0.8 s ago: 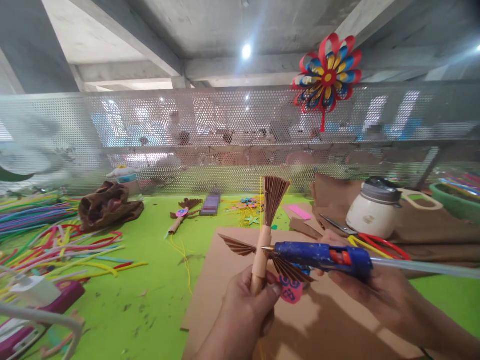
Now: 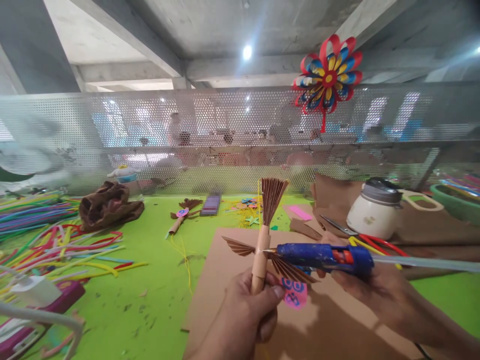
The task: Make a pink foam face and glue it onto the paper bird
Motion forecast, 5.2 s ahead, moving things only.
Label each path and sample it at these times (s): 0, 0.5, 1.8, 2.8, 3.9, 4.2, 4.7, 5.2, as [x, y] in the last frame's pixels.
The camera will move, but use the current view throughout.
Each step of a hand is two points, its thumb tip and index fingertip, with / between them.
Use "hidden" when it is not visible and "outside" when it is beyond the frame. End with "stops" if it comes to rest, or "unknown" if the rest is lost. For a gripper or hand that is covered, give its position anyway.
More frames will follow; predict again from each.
brown paper bird: [262, 250] [263, 251] [267, 253] [264, 252] [269, 253] [269, 254] [271, 254] [272, 257]
blue hot glue gun: [329, 258] [330, 259] [327, 255] [328, 259] [331, 250] [333, 254] [337, 253] [338, 253]
pink foam face: [295, 293] [296, 294] [298, 297] [289, 290] [300, 301] [303, 304] [305, 309] [306, 310]
left hand: [286, 289]/[273, 288] [287, 290]/[274, 290] [290, 295]/[278, 294] [282, 286]/[273, 286] [292, 294]/[280, 292] [295, 296]/[281, 295] [295, 299]/[282, 300] [297, 304]/[283, 301]
right hand: [333, 277]/[310, 258] [330, 275]/[307, 256] [328, 272]/[307, 255] [334, 276]/[316, 248] [333, 266]/[313, 253] [336, 273]/[316, 261] [341, 268]/[322, 257] [341, 270]/[323, 262]

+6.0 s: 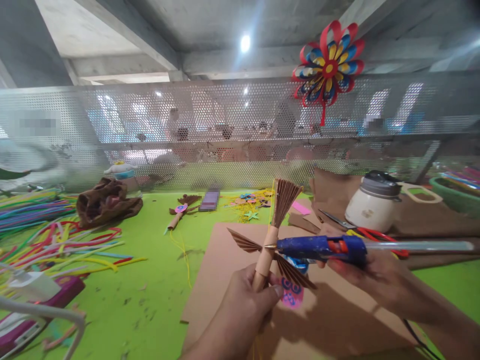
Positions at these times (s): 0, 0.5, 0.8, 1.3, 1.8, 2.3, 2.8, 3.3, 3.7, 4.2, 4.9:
blue hot glue gun: [325, 249] [326, 253] [327, 252] [326, 255] [323, 258] [325, 252] [325, 256] [333, 244] [333, 242] [334, 243] [334, 247]
pink foam face: [291, 293] [289, 290] [288, 288] [287, 286] [286, 287] [288, 288] [290, 288] [296, 292] [300, 299] stops
left hand: [283, 288]/[274, 284] [281, 285]/[273, 282] [281, 285]/[274, 284] [278, 284]/[273, 283] [279, 284]/[273, 285] [282, 284]/[274, 285] [284, 285]/[275, 286] [290, 288]/[276, 285] [293, 292]/[279, 288] stops
right hand: [331, 267]/[321, 268] [332, 271]/[309, 250] [332, 269]/[309, 243] [332, 270]/[310, 255] [333, 272]/[319, 271] [333, 271]/[320, 270] [332, 273]/[316, 267] [338, 262]/[325, 260] [338, 258]/[325, 259] [339, 259]/[323, 257] [339, 263]/[331, 265]

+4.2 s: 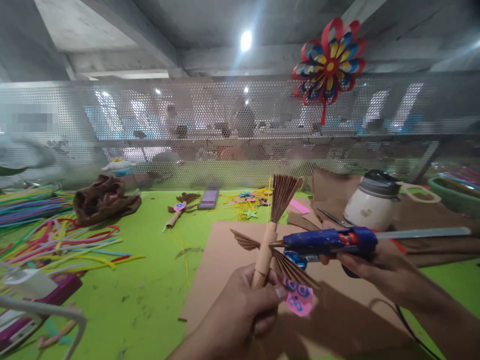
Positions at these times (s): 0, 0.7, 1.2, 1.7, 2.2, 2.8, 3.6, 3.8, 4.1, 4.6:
brown paper bird: [267, 247] [267, 248] [267, 247] [254, 240] [237, 232] [241, 234] [239, 235] [234, 234] [238, 235] [257, 237]
blue hot glue gun: [334, 242] [333, 246] [332, 242] [358, 199] [330, 218] [307, 234] [339, 253] stops
pink foam face: [299, 298] [298, 297] [297, 296] [284, 276] [266, 254] [268, 256] [273, 260] [283, 254] [289, 280] [258, 241]
left hand: [290, 293]/[278, 289] [290, 293]/[277, 288] [290, 293]/[278, 287] [275, 272]/[265, 270] [259, 255]/[252, 255] [261, 254]/[257, 257] [263, 260]/[257, 260] [249, 255]/[250, 256] [246, 257]/[248, 252] [261, 266]/[264, 263]
right hand: [338, 258]/[322, 256] [338, 262]/[330, 264] [337, 261]/[329, 262] [355, 213]/[343, 214] unknown

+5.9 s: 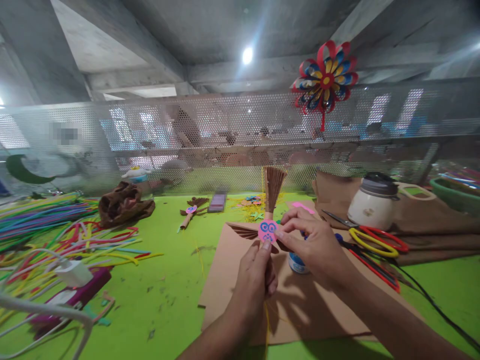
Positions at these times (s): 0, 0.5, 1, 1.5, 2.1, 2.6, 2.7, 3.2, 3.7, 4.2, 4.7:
right hand: [278, 232]/[279, 243] [278, 232]/[278, 244] [279, 231]/[286, 243] [277, 233]/[279, 234] [276, 235]/[277, 235] [276, 230]/[275, 232] [274, 231]/[274, 233] [270, 236]/[270, 233] [270, 237]/[269, 231] [287, 228]/[284, 228] [280, 238]/[278, 240]

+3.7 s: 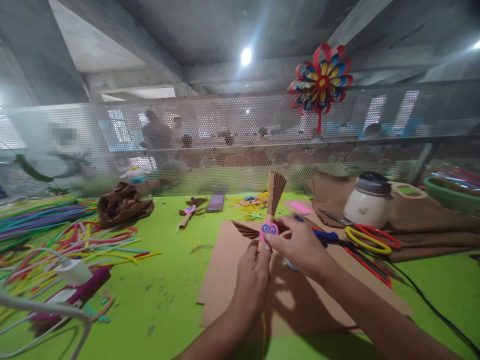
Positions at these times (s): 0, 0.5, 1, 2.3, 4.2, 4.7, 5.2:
brown paper bird: [268, 231] [261, 229] [269, 231] [265, 231] [245, 218] [244, 216] [235, 214]
pink foam face: [269, 233] [260, 229] [268, 232] [264, 232] [242, 216] [240, 213] [233, 212]
left hand: [270, 242]/[272, 247] [262, 239]/[269, 252] [265, 238]/[274, 255] [259, 237]/[269, 257] [246, 227]/[252, 231] [242, 224]/[250, 230] [242, 222]/[247, 229]
right hand: [267, 235]/[266, 229] [283, 226]/[280, 226] [276, 236]/[274, 238] [276, 234]/[274, 237] [270, 234]/[259, 238] [252, 256]/[255, 271] [258, 277]/[266, 297]

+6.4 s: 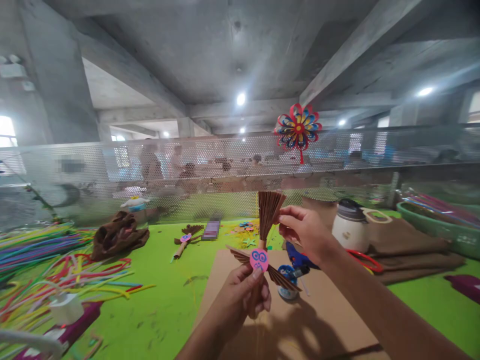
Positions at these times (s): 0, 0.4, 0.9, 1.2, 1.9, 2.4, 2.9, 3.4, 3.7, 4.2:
brown paper bird: [260, 258] [261, 256] [261, 256] [261, 256] [257, 257] [238, 242] [231, 238] [228, 240] [233, 241] [246, 247]
pink foam face: [259, 260] [260, 259] [260, 259] [259, 258] [257, 258] [237, 242] [229, 239] [226, 239] [232, 241] [246, 247]
left hand: [262, 269]/[265, 277] [265, 269]/[267, 278] [263, 267]/[265, 278] [264, 267]/[265, 277] [261, 265]/[263, 274] [243, 252]/[248, 256] [236, 248]/[239, 249] [231, 246]/[237, 253] [239, 248]/[242, 252] [249, 255]/[255, 262]
right hand: [276, 212]/[274, 217] [289, 201]/[287, 203] [286, 209]/[285, 211] [281, 219]/[279, 220] [278, 226]/[274, 227] [271, 253]/[264, 257] [253, 290]/[251, 303] [255, 304]/[260, 325] [258, 296]/[257, 304] [246, 299]/[248, 315]

